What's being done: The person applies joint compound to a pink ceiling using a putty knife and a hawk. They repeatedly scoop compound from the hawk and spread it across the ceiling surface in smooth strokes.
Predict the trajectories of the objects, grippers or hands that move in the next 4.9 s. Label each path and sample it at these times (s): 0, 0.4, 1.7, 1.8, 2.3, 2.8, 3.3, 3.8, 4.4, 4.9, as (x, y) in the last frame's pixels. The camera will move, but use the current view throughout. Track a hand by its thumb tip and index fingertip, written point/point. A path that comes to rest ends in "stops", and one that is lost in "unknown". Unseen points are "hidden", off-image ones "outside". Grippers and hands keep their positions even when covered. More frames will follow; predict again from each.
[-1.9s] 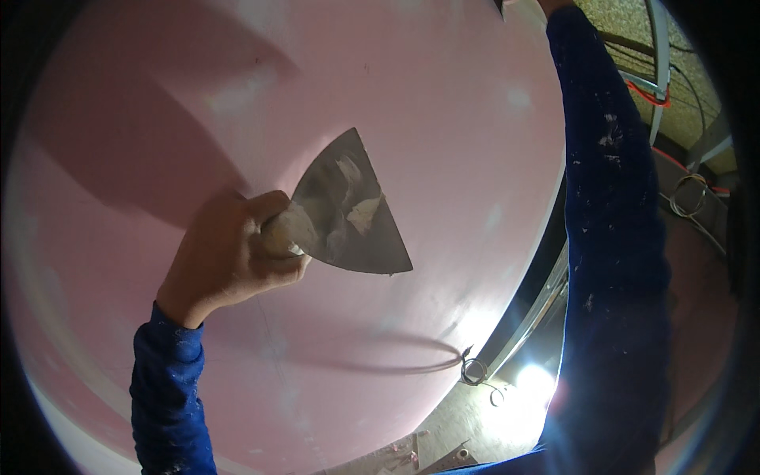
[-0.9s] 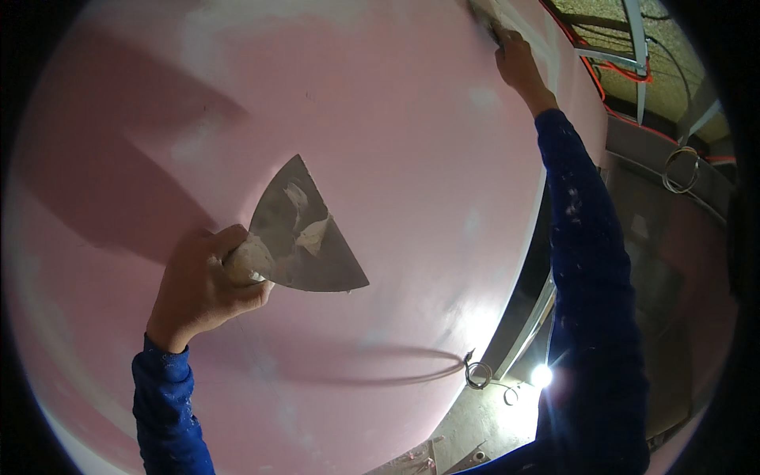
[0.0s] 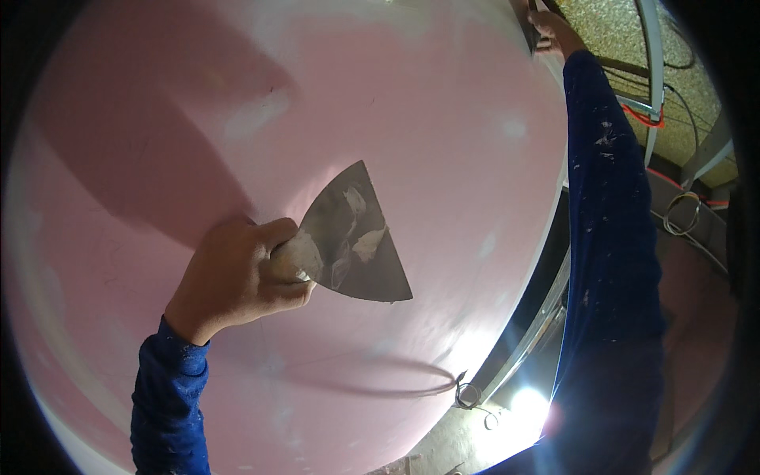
triangular putty knife with handle: (342, 241) (348, 240) (346, 240) (341, 239) (341, 240) (345, 240) (376, 427) outside outside (362, 465)
dark rectangular scraper blade: (531, 26) hidden hidden hidden (537, 42) (538, 218) (469, 412) (455, 449) outside (479, 455)
left hand: (299, 282)/(289, 257) (299, 283)/(287, 255) (303, 278)/(292, 248) (301, 278)/(288, 251) (302, 279)/(287, 253) (303, 275)/(294, 250) (357, 461)/(342, 435) outside outside outside
right hand: (525, 10)/(531, 8) outside outside outside (520, 35)/(523, 39) (528, 0)/(526, 4) (476, 422)/(470, 409) (449, 468)/(457, 448) outside (483, 469)/(475, 458)

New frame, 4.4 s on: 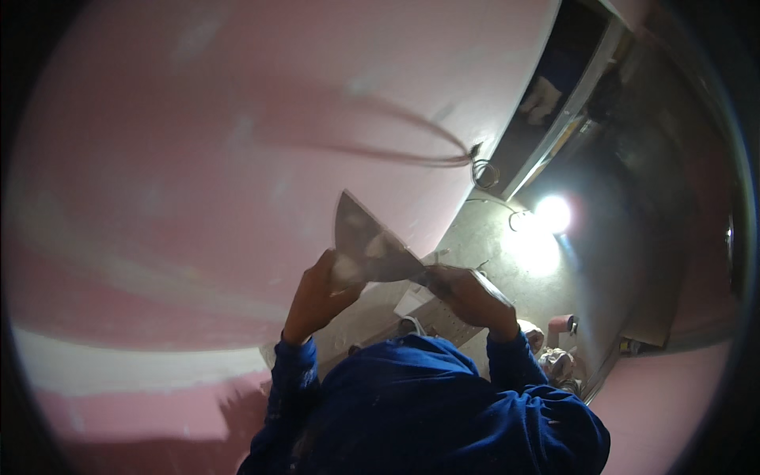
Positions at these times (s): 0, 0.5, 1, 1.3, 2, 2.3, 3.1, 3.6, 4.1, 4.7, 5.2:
triangular putty knife with handle: (363, 247) (357, 231) (384, 236) (394, 237) (378, 26) outside hidden hidden hidden hidden hidden
dark rectangular scraper blade: (430, 278) (488, 225) (453, 222) (445, 224) (551, 107) outside hidden hidden hidden hidden hidden
left hand: (362, 283)/(345, 263) (347, 275)/(338, 256) (367, 284)/(366, 252) (378, 290)/(380, 251) (338, 60)/(318, 34) outside outside outside outside unknown
right hand: (428, 283)/(419, 273) (493, 246)/(484, 230) (455, 240)/(448, 227) (447, 239)/(439, 225) (567, 123)/(553, 114) outside unknown

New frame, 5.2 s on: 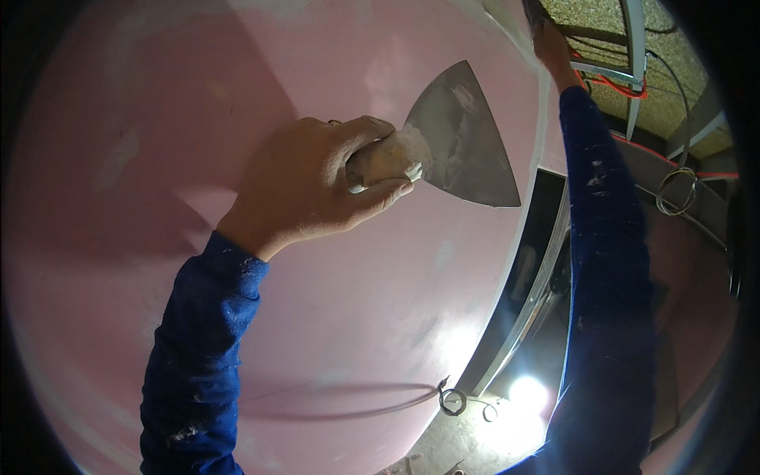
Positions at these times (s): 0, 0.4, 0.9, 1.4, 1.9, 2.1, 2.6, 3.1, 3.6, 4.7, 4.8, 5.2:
triangular putty knife with handle: (446, 142) (446, 142) (450, 145) (453, 152) (455, 150) (455, 150) (449, 148) (449, 150) (459, 155) (456, 161) (456, 162) (452, 152)
dark rectangular scraper blade: (534, 17) (522, 29) (529, 31) (532, 32) (536, 33) (529, 29) (527, 21) (544, 34) (524, 20) hidden hidden (548, 43)
left hand: (394, 187)/(384, 138) (406, 180)/(391, 139) (403, 184)/(388, 139) (409, 189)/(395, 145) (405, 193)/(393, 144) (407, 190)/(396, 144) (397, 189)/(388, 142) (390, 192)/(384, 139) (399, 199)/(391, 144) (402, 199)/(391, 149) (403, 201)/(392, 153) (397, 197)/(387, 146)
right hand: (531, 21)/(535, 18) (522, 35)/(530, 34) (523, 29)/(525, 29) outside (528, 31)/(526, 32) (516, 23)/(516, 21) (528, 7)/(526, 1) (536, 30)/(537, 33) (508, 26)/(513, 23) outside outside (538, 47)/(543, 48)

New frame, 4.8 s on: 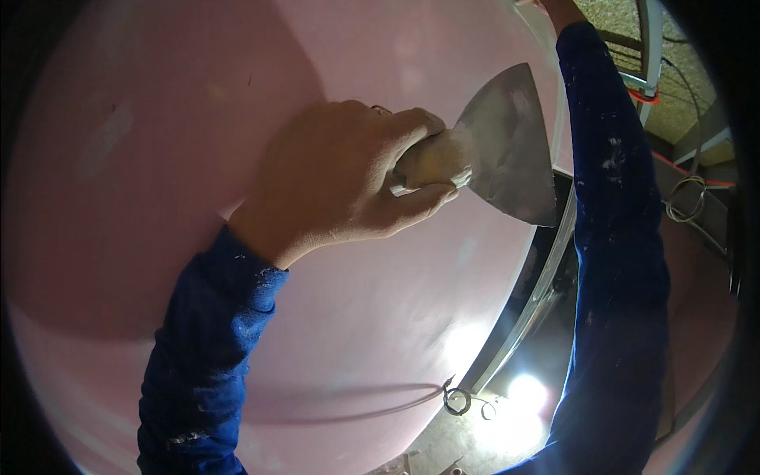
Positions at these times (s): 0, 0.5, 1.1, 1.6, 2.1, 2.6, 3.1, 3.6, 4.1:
triangular putty knife with handle: (495, 150) (489, 139) (490, 139) (477, 127) (386, 408) (361, 467) (356, 470) (333, 461) (360, 459)
dark rectangular scraper blade: hidden (565, 38) (539, 13) (581, 25) (458, 443) (449, 435) (423, 462) (422, 470) outside
left hand: (435, 189)/(425, 135) (428, 185)/(418, 128) (436, 181)/(423, 130) (426, 168)/(402, 129) (364, 443)/(351, 422) outside outside outside/(318, 469) outside/(340, 471)
right hand: outside (555, 41)/(559, 43) (535, 24)/(538, 17) (590, 41)/(581, 32) (451, 460)/(456, 441) (439, 454)/(443, 436) outside/(408, 468) outside outside

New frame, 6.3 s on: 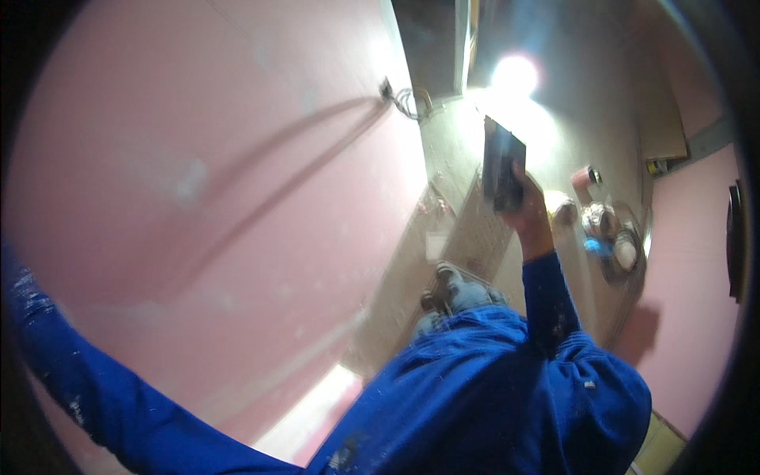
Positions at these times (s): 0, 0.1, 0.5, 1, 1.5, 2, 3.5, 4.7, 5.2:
dark rectangular scraper blade: (503, 165) (488, 167) outside hidden hidden hidden hidden hidden hidden
right hand: (517, 163)/(500, 156) (505, 164)/(485, 157) outside unknown

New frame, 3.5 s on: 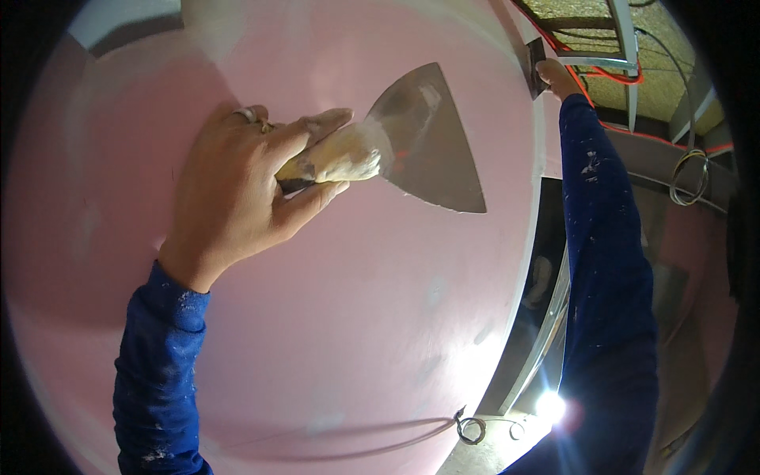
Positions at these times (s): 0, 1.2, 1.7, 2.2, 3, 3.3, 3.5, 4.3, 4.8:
triangular putty knife with handle: (411, 142) (405, 149) (405, 144) (396, 147) (401, 149) stops
dark rectangular scraper blade: (536, 68) (533, 62) (489, 32) (538, 58) (493, 30) (545, 59) (540, 65) (482, 31) (540, 61)
left hand: (325, 174)/(334, 122) (316, 191)/(310, 139) (314, 179)/(318, 121) (324, 187)/(308, 138) (332, 184)/(323, 142) (328, 183)/(316, 137) (322, 186)/(316, 141) (324, 180)/(323, 131) (329, 188)/(326, 135)
right hand: (532, 67)/(533, 69) (529, 55)/(528, 55) (493, 21)/(495, 18) (528, 56)/(531, 57) (502, 21)/(503, 14) (537, 63)/(538, 62) (531, 68)/(532, 70) (500, 22)/(500, 26) (530, 60)/(531, 65)

